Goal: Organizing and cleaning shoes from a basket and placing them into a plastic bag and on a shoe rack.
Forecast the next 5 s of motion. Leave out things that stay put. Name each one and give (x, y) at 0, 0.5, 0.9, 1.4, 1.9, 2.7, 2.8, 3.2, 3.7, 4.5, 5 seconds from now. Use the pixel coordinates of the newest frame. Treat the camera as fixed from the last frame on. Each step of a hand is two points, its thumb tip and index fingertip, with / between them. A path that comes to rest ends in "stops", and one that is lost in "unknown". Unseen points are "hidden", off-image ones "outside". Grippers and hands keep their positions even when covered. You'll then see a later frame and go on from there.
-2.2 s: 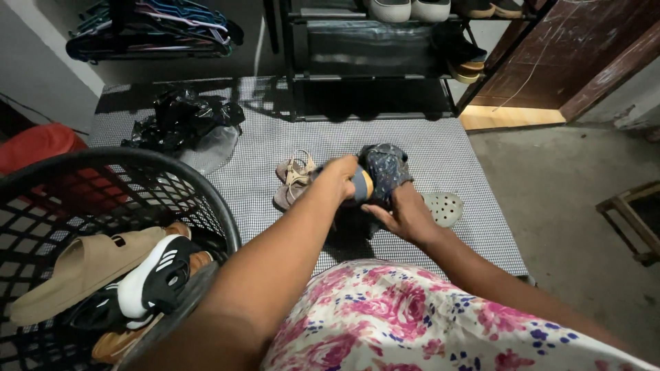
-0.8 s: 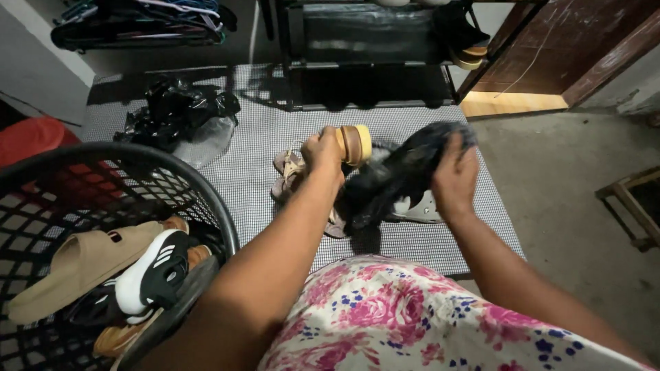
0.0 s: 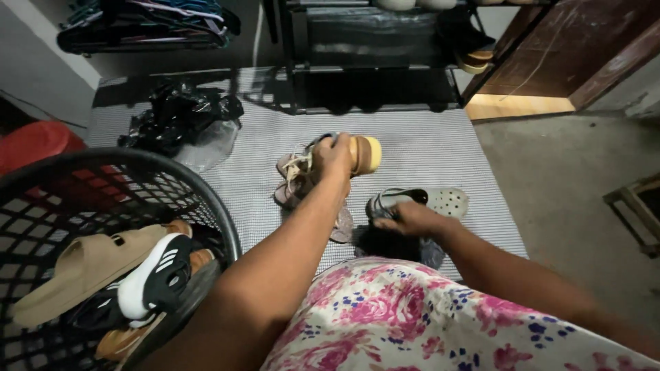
blue boat shoe: (355, 155) (387, 156) (386, 154) (359, 160) (402, 169) (404, 184) (407, 178) (414, 183) (469, 152) (472, 140) (452, 140)
blue boat shoe: (466, 43) (466, 43) (466, 43) (466, 43) (466, 43) (466, 43) (466, 43) (466, 43) (498, 51) (492, 46) (500, 60)
left hand: (345, 134)/(339, 136) (387, 161)/(393, 165) (364, 159)/(377, 156) (346, 177)/(342, 176) (413, 186)/(408, 187) (426, 213)/(415, 200) (425, 208)/(414, 195) (439, 207)/(422, 199) (492, 172)/(465, 155) (497, 161)/(471, 143) (477, 162)/(449, 143)
right hand: (374, 227)/(395, 231) (406, 161)/(379, 175) (396, 190)/(390, 164) (372, 201)/(382, 163) (416, 189)/(410, 188) (458, 70)/(456, 73) (460, 70)/(459, 71) (489, 59)/(489, 62) (491, 64)/(515, 39) (474, 70)/(495, 63) (485, 85)/(503, 78)

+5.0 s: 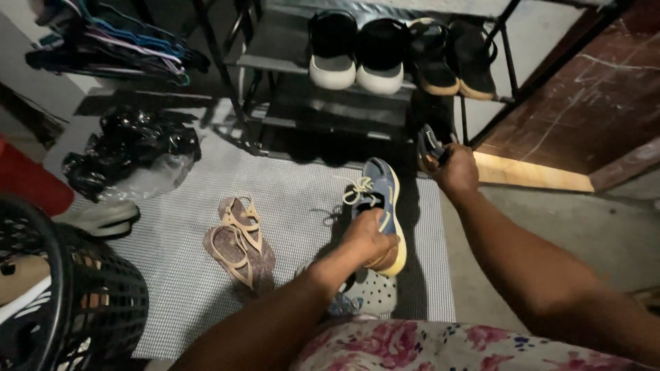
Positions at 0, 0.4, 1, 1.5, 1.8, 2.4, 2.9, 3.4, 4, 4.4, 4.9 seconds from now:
blue boat shoe: (381, 211) (336, 214) (234, 260) (204, 279) (187, 289) (169, 309) (214, 274) (176, 252) (177, 320) stops
blue boat shoe: (433, 139) (405, 163) (289, 248) (263, 251) (242, 280) (217, 291) (266, 256) (222, 225) (236, 230) (251, 219) (262, 212)
left hand: (399, 238)/(381, 213) (363, 240)/(351, 224) (263, 287)/(257, 269) (239, 290)/(243, 272) (238, 318)/(234, 296) (226, 325)/(220, 305) (262, 300)/(254, 275) (222, 260)/(222, 254) (253, 267)/(259, 246) (272, 255)/(279, 254) (269, 202)/(264, 198)
right hand: (424, 159)/(443, 154) (399, 212)/(418, 208) (290, 304)/(300, 293) (276, 318)/(285, 282) (249, 347)/(257, 320) (234, 346)/(244, 322) (276, 310)/(292, 305) (232, 277)/(251, 259) (250, 269)/(260, 253) (264, 274)/(270, 261) (270, 260)/(283, 252)

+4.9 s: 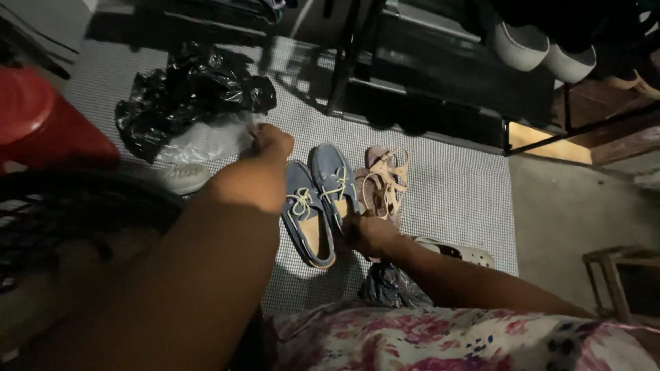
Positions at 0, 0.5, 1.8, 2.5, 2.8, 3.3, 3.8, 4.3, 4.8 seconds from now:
blue boat shoe: (336, 188) (334, 203) outside outside outside outside outside outside (282, 361)
clear plastic drawstring bag: (209, 141) (246, 181) (303, 215) (317, 250) (301, 238) (292, 225) (300, 238) (274, 213) (274, 219)
black plastic bag: (191, 98) (247, 129) (190, 196) stops
left hand: (337, 175)/(329, 168) (318, 187)/(302, 178) (251, 189)/(253, 184) (285, 198)/(259, 175) (244, 181)/(230, 188) (229, 213)/(185, 193) (256, 217)/(244, 215) (228, 219)/(218, 214) (237, 220)/(229, 215)
right hand: (342, 240)/(352, 232) (341, 253)/(345, 244) (351, 191)/(332, 172) (356, 211)/(337, 199) (390, 212)/(352, 210) (373, 174)/(366, 176) (382, 152)/(373, 138) (337, 183)/(328, 193) (315, 269)/(329, 254)

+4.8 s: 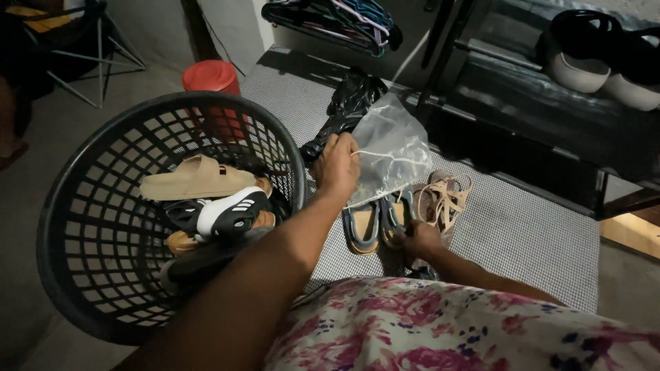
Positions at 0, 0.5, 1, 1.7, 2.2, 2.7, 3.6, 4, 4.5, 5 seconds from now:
blue boat shoe: (395, 211) (407, 197) (475, 195) (487, 164) (498, 120) (509, 102) (462, 121) (491, 120) (457, 117) (445, 119)
clear plastic drawstring bag: (390, 150) (382, 139) (400, 146) (405, 128) (391, 133) (393, 127) (420, 131) (442, 132) (423, 131) (424, 137)
left hand: (356, 156)/(353, 148) (352, 139)/(351, 130) (382, 129)/(381, 124) (379, 113)/(383, 108) (411, 122)/(414, 115) (435, 139)/(444, 131) (484, 188)/(486, 181) (424, 132)/(396, 118) (388, 107)/(371, 107) (422, 134)/(379, 118)
right hand: (394, 236)/(407, 230) (409, 218)/(428, 203) (485, 245)/(503, 243) (516, 207)/(538, 207) (440, 190)/(452, 177) (432, 185)/(444, 173) (439, 185)/(448, 177) (442, 179)/(464, 151) (430, 185)/(447, 155) (417, 178)/(433, 160)

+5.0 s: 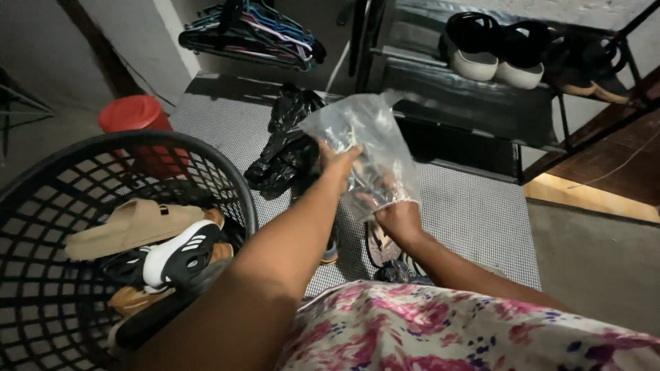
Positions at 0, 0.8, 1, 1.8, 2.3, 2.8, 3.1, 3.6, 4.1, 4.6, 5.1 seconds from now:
blue boat shoe: (359, 160) (350, 146) (349, 131) (357, 134) (373, 136) (356, 143) (357, 148) (343, 150) (308, 163) (313, 145) (294, 147)
clear plastic drawstring bag: (363, 153) (366, 138) (364, 124) (360, 132) (380, 136) (366, 142) (367, 151) (355, 154) (324, 164) (333, 146) (309, 145)
left hand: (361, 149)/(318, 138) (362, 131)/(325, 147) (361, 131)/(340, 127) (325, 104)/(326, 124) (361, 115)/(374, 129) (352, 134)/(361, 144) (351, 142)/(353, 150) (342, 149)/(352, 156) (307, 156)/(322, 160) (321, 136)/(308, 145) (302, 157)/(295, 164)
right hand: (362, 196)/(374, 176) (361, 188)/(374, 155) (362, 183)/(372, 157) (364, 185)/(383, 149) (368, 187)/(388, 149) (375, 184)/(378, 160) (367, 172)/(375, 164) (365, 171)/(367, 166) (334, 182)/(335, 176) (338, 189)/(339, 167) (343, 176)/(340, 172)

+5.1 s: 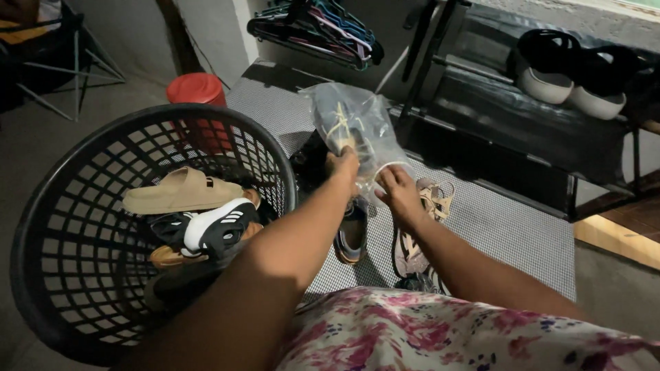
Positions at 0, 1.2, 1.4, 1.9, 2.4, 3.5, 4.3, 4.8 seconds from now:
blue boat shoe: (352, 229) (382, 242) (396, 242) (405, 229) (427, 225) (387, 198) (380, 199) (379, 197)
blue boat shoe: (345, 134) (333, 206) (331, 201) (335, 193) stops
clear plastic drawstring bag: (356, 136) (341, 203) (337, 204) (336, 197) (324, 197) (327, 177) (327, 170) (326, 167)
left hand: (347, 147)/(337, 153) (349, 190)/(334, 191) (355, 196)/(338, 194) (379, 245)/(381, 201) (358, 186)/(349, 181) (367, 160)/(365, 159) (377, 161)/(374, 160) (378, 156)/(376, 156)
right hand: (385, 171)/(382, 167) (400, 248)/(411, 239) (419, 248)/(425, 231) (430, 231)/(437, 223) (473, 218)/(477, 207) (415, 190)/(425, 202) (395, 197)/(415, 204) (389, 202)/(403, 206)

